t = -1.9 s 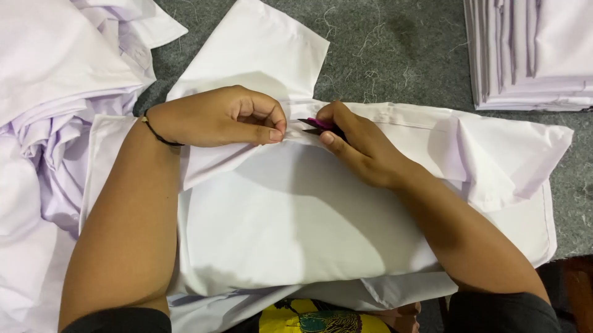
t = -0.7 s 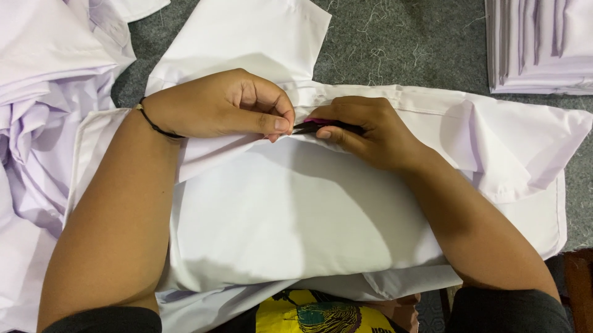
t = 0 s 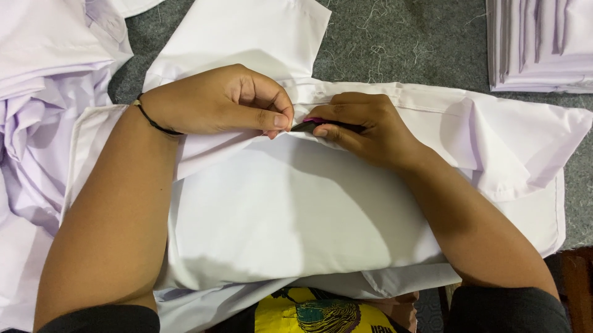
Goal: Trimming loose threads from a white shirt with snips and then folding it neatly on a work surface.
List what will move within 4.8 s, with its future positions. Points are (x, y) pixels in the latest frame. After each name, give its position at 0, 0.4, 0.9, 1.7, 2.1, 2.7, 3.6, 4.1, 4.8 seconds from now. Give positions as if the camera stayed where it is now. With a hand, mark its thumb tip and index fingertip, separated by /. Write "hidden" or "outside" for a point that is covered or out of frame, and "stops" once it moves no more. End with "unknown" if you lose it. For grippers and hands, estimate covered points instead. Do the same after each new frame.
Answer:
white short-sleeved shirt with badge: (306, 163) (304, 163) (293, 138) (286, 162) (284, 162) (283, 165) (298, 161) (298, 161) (319, 151)
black and pink thread snips: (320, 125) (327, 114) (278, 167) (273, 137) (278, 129) (270, 135) (303, 108) (326, 97) (355, 69)
left hand: (286, 123)/(291, 133) (282, 117)/(281, 129) (250, 122)/(253, 128) (244, 123)/(242, 132) (241, 111)/(243, 121) (241, 112)/(240, 124) (224, 36)/(225, 43) outside (258, 36)/(267, 8)
right hand: (313, 126)/(304, 112) (325, 126)/(317, 103) (279, 179)/(281, 145) (278, 139)/(282, 131) (292, 137)/(279, 119) (276, 140)/(269, 120) (306, 118)/(299, 91) (327, 108)/(320, 80) (336, 85)/(352, 74)

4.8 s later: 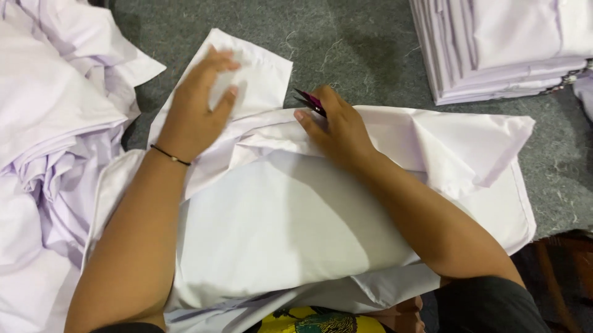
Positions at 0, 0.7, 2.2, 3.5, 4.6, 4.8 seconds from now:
white short-sleeved shirt with badge: (296, 171) (320, 182) (298, 160) (295, 169) stops
black and pink thread snips: (313, 103) (320, 122) (306, 65) (300, 99) (292, 117) (293, 115)
left hand: (232, 89)/(237, 70) (273, 185)/(274, 145) (259, 136)/(267, 128) (254, 129)/(259, 118) (249, 101)/(250, 106) (248, 100)/(249, 105)
right hand: (299, 116)/(313, 107) (309, 167)/(315, 114) (302, 90)/(313, 71) (273, 129)/(286, 111) (288, 126)/(295, 111) (292, 129)/(293, 109)

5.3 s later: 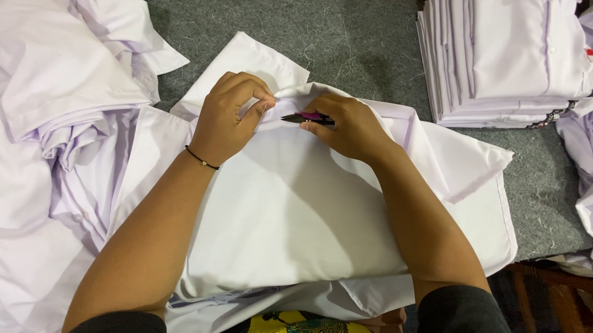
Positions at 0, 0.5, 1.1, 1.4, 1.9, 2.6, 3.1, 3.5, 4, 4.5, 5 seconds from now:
black and pink thread snips: (309, 117) (310, 118) (313, 112) (319, 102) (314, 102) (316, 99) (313, 98) (313, 98) (311, 100) (311, 96) (308, 95)
left hand: (271, 97)/(271, 104) (268, 93)/(268, 100) (193, 75)/(155, 19) (241, 81)/(246, 68) (273, 118)/(275, 113) (187, 71)/(165, 22) (217, 127)/(237, 118) (227, 139)/(232, 135) (232, 148)/(243, 138) (232, 88)/(227, 98) (160, 28)/outside
right hand: (307, 127)/(306, 115) (308, 125)/(307, 115) (306, 120)/(310, 112) (311, 108)/(315, 101) (307, 107)/(308, 98) (309, 105)/(310, 99) (309, 101)/(307, 96) (308, 103)/(306, 98) stops

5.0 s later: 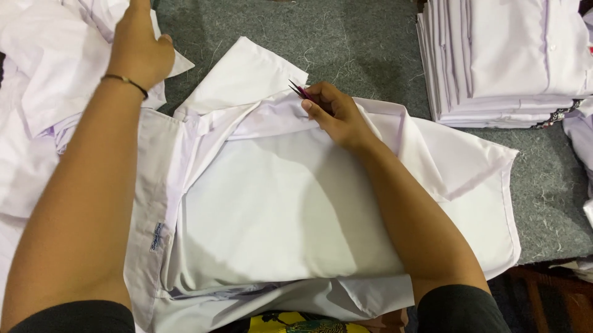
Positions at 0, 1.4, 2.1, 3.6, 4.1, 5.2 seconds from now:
white short-sleeved shirt with badge: (306, 168) (305, 203) (326, 219) (320, 209) (320, 203) (321, 210)
black and pink thread snips: (305, 94) (353, 62) stops
left hand: (166, 33)/outside (176, 203)/(119, 152) (167, 224)/(115, 167) (177, 131)/(165, 142) (185, 144)/(177, 123) (316, 237)/(308, 201)
right hand: (305, 103)/(304, 100) (409, 210)/(437, 168) (550, 224)/(551, 214) (508, 142)/(514, 160) (490, 148)/(500, 153) (437, 158)/(436, 149)

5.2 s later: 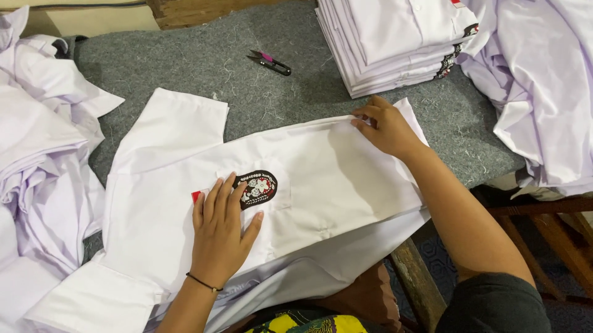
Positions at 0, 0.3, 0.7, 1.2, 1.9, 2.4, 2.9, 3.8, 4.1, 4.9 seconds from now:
left hand: (259, 215)/(245, 186) (257, 215)/(245, 187) (258, 216)/(243, 188) (253, 217)/(241, 189) (251, 222)/(256, 218) stops
right hand: (354, 122)/(353, 115) (358, 117)/(359, 117) (373, 101)/(370, 96) (326, 69)/(326, 38) (221, 175)/(214, 166) (214, 177)/(213, 175) (219, 172)/(218, 164) (219, 173)/(218, 168) (222, 154)/(221, 154) (218, 162)/(217, 162)

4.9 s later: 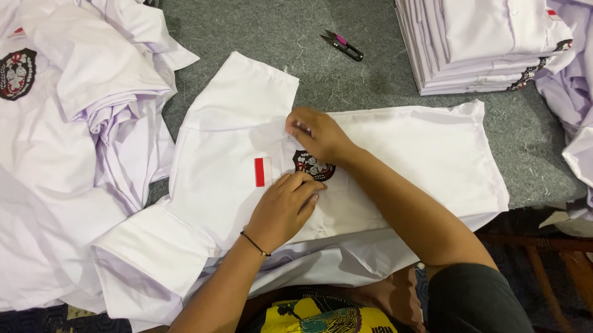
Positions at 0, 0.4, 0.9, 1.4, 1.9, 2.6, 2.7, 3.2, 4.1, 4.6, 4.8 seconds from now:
black and pink thread snips: (343, 45) (343, 45) (343, 45) (343, 45) (343, 45) (343, 45) (343, 45) (345, 46) (321, 136) (314, 146) (314, 145)
left hand: (317, 197)/(321, 188) (316, 196)/(322, 188) (316, 197)/(322, 189) (317, 196)/(322, 188) (316, 197)/(322, 187) (289, 173)/(284, 143) (299, 202)/(294, 164) (283, 146)/(291, 139) (288, 139)/(287, 138) stops
right hand: (290, 132)/(289, 132) (286, 142)/(288, 137) (290, 132)/(292, 131) (290, 140)/(292, 138) (290, 137)/(294, 136) (315, 102)/(315, 102) (327, 84)/(328, 85) (344, 64)/(346, 59) (320, 141)/(320, 133) (313, 151)/(314, 135) (313, 150)/(313, 135)

